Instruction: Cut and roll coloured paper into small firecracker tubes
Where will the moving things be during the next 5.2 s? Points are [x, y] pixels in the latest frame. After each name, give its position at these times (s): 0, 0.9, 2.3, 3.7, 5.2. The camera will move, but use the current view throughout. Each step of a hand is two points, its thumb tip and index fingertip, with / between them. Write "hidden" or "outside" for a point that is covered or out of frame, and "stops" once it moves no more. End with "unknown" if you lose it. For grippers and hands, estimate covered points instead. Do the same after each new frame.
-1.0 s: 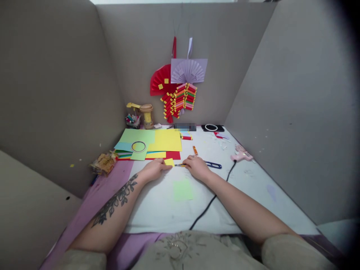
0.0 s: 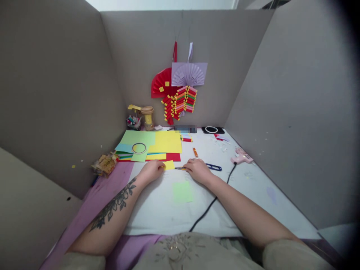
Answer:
orange craft knife: [184, 169] [183, 167] [182, 166] [180, 168] [215, 159]
left hand: [162, 168]/[166, 169] [167, 174]/[171, 172] [167, 172]/[171, 168] stops
right hand: [187, 169]/[183, 168] [185, 167]/[182, 167] [184, 166]/[181, 165] [182, 169]/[179, 169] [196, 156]/[193, 153]

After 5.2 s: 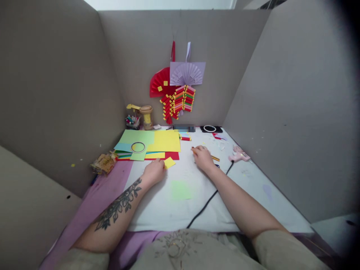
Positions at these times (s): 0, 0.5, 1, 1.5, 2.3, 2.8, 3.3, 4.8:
left hand: [164, 169]/[163, 169] [161, 167]/[164, 164] [162, 161]/[167, 158] [164, 162]/[163, 156] [167, 166]/[169, 168] [167, 167]/[166, 170] [165, 167]/[164, 170] [158, 163]/[164, 162]
right hand: [194, 154]/[191, 152] [179, 168]/[175, 170] [181, 163]/[178, 159] [182, 163]/[178, 157] [177, 165]/[176, 168] [179, 165]/[177, 167] [179, 163]/[178, 166] [184, 165]/[178, 165]

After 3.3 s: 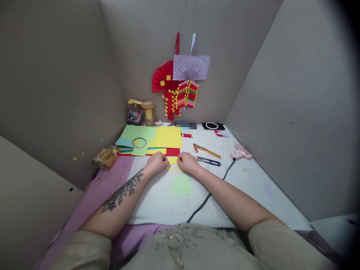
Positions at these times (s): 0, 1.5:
left hand: [166, 162]/[165, 165] [159, 159]/[165, 158]

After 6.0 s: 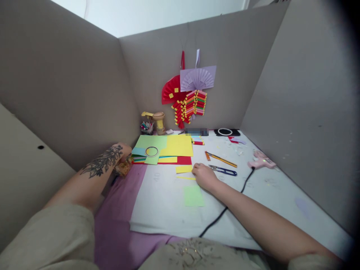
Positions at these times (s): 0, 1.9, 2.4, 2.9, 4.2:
right hand: [198, 174]/[194, 176] [198, 173]/[194, 175] [198, 174]/[194, 176] [197, 173]/[193, 174] [220, 157]/[221, 157]

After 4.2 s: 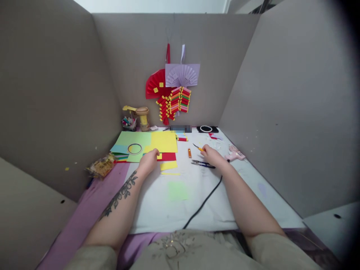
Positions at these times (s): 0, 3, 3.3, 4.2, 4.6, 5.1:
orange craft knife: [202, 150] hidden [188, 166] stops
left hand: [155, 157]/[158, 156] [166, 166]/[170, 165] [167, 167]/[167, 168] [172, 168]/[174, 168] [172, 168]/[174, 169] [169, 168]/[174, 168]

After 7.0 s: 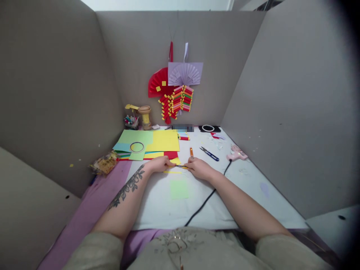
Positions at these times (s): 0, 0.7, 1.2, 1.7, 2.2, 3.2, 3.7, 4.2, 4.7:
orange craft knife: [186, 167] [181, 170] [191, 162] [187, 166] [181, 168] [179, 168] [211, 161] [206, 159] [206, 159]
thin yellow paper strip: [173, 173] [173, 173] [173, 173] [173, 173] [173, 173] [173, 173] [173, 173] [172, 174] [176, 159]
left hand: [172, 167]/[176, 167] [168, 166]/[175, 166] [167, 167]/[176, 166] [168, 166]/[176, 165] [168, 167]/[176, 166] [166, 166]/[175, 166] [170, 168]/[168, 166] [164, 175]/[163, 174] [170, 182]/[168, 173]
right hand: [187, 168]/[184, 169] [183, 171]/[181, 172] [191, 162]/[189, 163] [188, 167]/[185, 167] [183, 169]/[181, 171] [183, 168]/[178, 166] [193, 159]/[191, 159] [180, 172]/[180, 173] [185, 160]/[186, 162]

